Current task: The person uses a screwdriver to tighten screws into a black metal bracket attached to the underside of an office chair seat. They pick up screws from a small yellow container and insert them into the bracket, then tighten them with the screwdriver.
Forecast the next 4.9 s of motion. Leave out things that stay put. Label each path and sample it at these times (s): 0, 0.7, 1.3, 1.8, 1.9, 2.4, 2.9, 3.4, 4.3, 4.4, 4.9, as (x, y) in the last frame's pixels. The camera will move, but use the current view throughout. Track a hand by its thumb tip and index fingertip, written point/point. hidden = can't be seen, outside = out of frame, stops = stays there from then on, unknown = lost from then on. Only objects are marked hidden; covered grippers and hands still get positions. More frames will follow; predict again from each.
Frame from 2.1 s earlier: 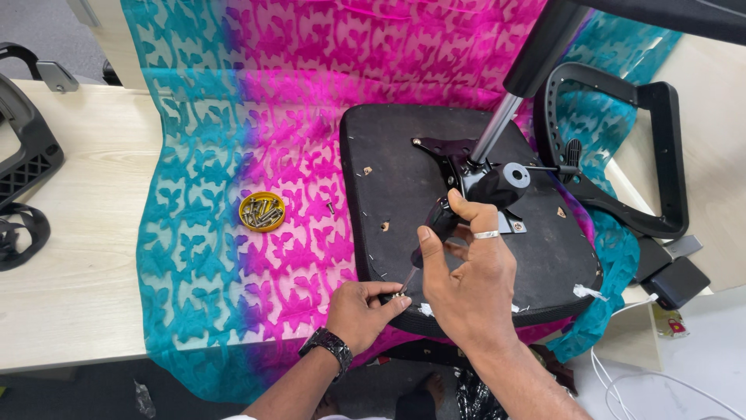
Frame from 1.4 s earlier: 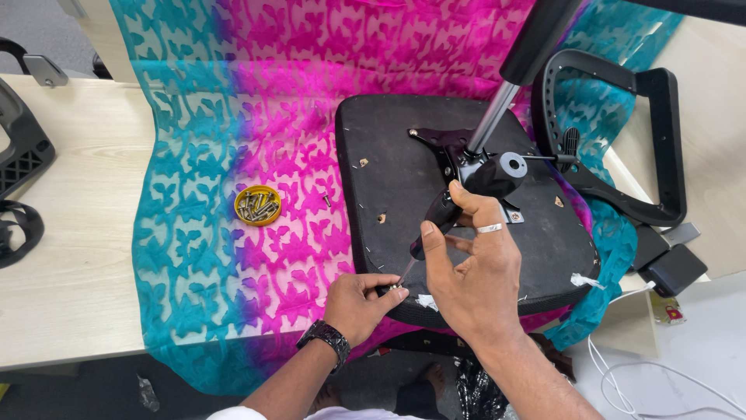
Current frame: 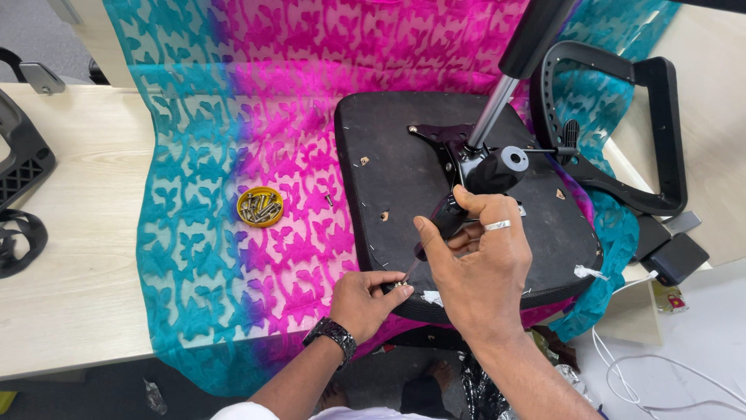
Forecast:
black-handled screwdriver: (437, 228) (428, 222) (428, 220) (446, 230) (449, 233) (462, 235) (454, 236) stops
right hand: (424, 224)/(455, 193) (416, 220)/(445, 188) (419, 221)/(445, 191) (432, 225)/(456, 195) (433, 228)/(458, 196) (452, 236)/(475, 205) (441, 239)/(464, 209) (449, 239)/(465, 200) (442, 228)/(467, 198) (443, 232)/(466, 198) (442, 237)/(467, 201)

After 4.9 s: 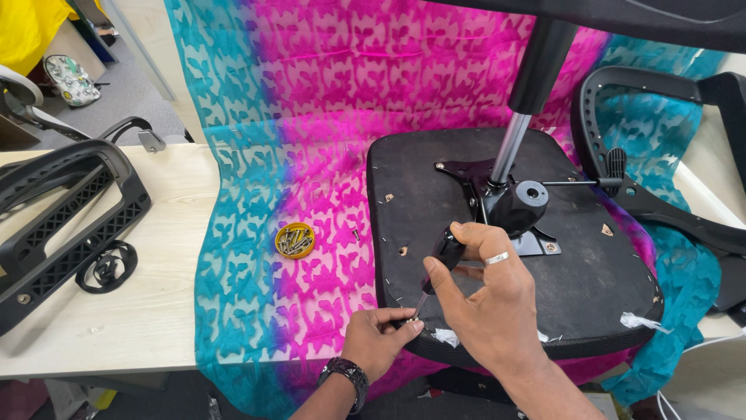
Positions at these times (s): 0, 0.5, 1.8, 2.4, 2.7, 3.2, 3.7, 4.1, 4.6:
right hand: (433, 265)/(455, 231) (432, 266)/(452, 235) (435, 263)/(453, 232) (431, 259)/(449, 234) (422, 262)/(435, 230) (415, 260)/(431, 228) (420, 262)/(441, 233) (425, 262)/(453, 234) (422, 269)/(447, 242)

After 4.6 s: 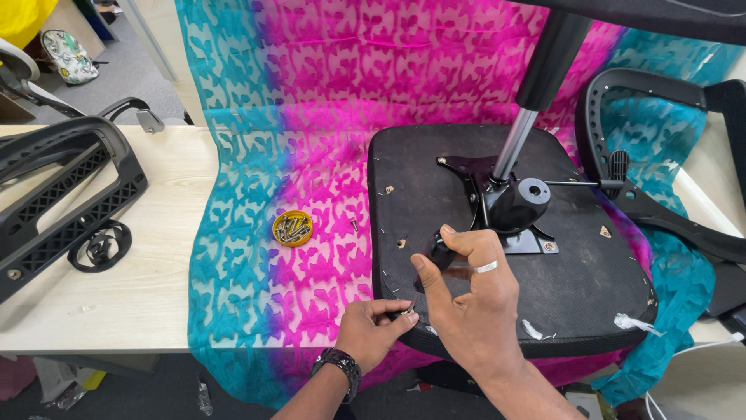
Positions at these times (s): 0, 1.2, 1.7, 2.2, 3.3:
right hand: (420, 260)/(445, 234) (411, 261)/(430, 230) (413, 257)/(426, 225) (413, 259)/(427, 228) (411, 263)/(431, 238)

